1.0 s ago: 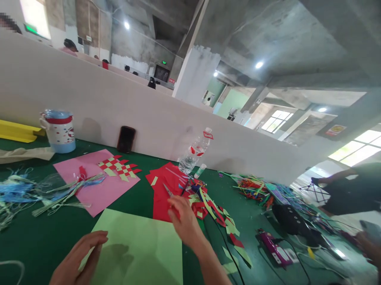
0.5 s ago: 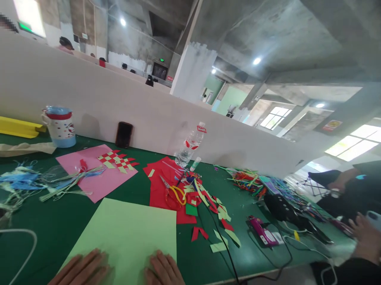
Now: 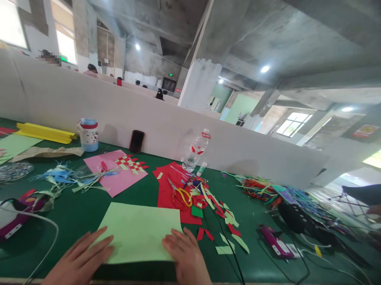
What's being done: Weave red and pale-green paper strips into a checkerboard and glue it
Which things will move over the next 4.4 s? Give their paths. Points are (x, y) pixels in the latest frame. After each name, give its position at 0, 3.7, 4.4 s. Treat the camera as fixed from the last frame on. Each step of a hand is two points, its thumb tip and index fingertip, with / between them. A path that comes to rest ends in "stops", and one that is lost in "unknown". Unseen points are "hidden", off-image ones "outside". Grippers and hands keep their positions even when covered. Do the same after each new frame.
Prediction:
left hand: (92, 258)/(115, 249) (135, 211)/(132, 224) (131, 219)/(128, 234)
right hand: (172, 249)/(160, 241) (170, 209)/(171, 208) (172, 206)/(170, 212)

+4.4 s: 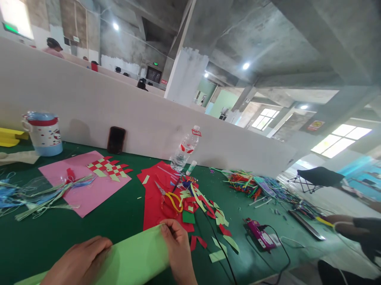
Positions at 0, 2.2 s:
pale-green paper sheet: (125, 260) (121, 269)
left hand: (108, 245)/(104, 266) (83, 263)/(82, 272)
right hand: (161, 223)/(159, 227) (171, 230)/(166, 232)

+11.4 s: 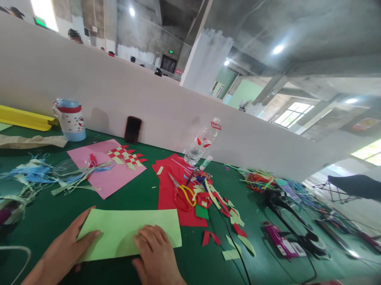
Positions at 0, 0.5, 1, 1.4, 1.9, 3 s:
pale-green paper sheet: (130, 233) (134, 234) (134, 249) (130, 248) (134, 251) (132, 244)
left hand: (100, 226)/(94, 208) (103, 251)/(109, 226) (100, 226)/(97, 235) (97, 225)/(99, 233) (106, 223)/(118, 223) (97, 237)/(110, 221)
right hand: (134, 259)/(133, 238) (158, 239)/(151, 243) (180, 227)/(175, 228) (171, 232)/(166, 229) (171, 234)/(166, 235) (177, 234)/(171, 226)

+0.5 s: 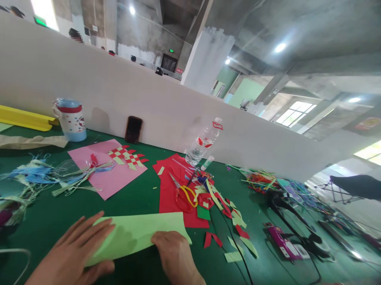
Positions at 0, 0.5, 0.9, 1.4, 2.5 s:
pale-green paper sheet: (135, 236) (135, 252) (131, 250) (135, 252) (133, 246)
left hand: (103, 253)/(110, 227) (101, 227)/(97, 236) (97, 227)/(100, 235) (106, 225)/(118, 224) (97, 239)/(110, 222)
right hand: (159, 240)/(152, 245) (182, 229)/(177, 230) (173, 233)/(168, 230) (172, 235)/(168, 236) (178, 236)/(172, 227)

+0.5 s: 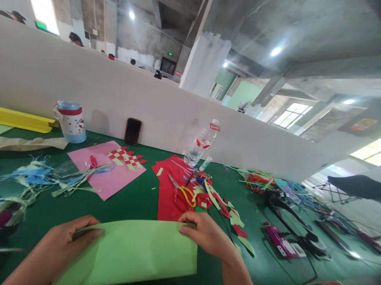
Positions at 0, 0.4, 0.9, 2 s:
left hand: (100, 227)/(96, 237) (96, 227)/(99, 235) (105, 225)/(117, 224) (97, 239)/(110, 222)
right hand: (180, 228)/(175, 229) (171, 233)/(166, 230) (171, 235)/(166, 236) (177, 235)/(170, 227)

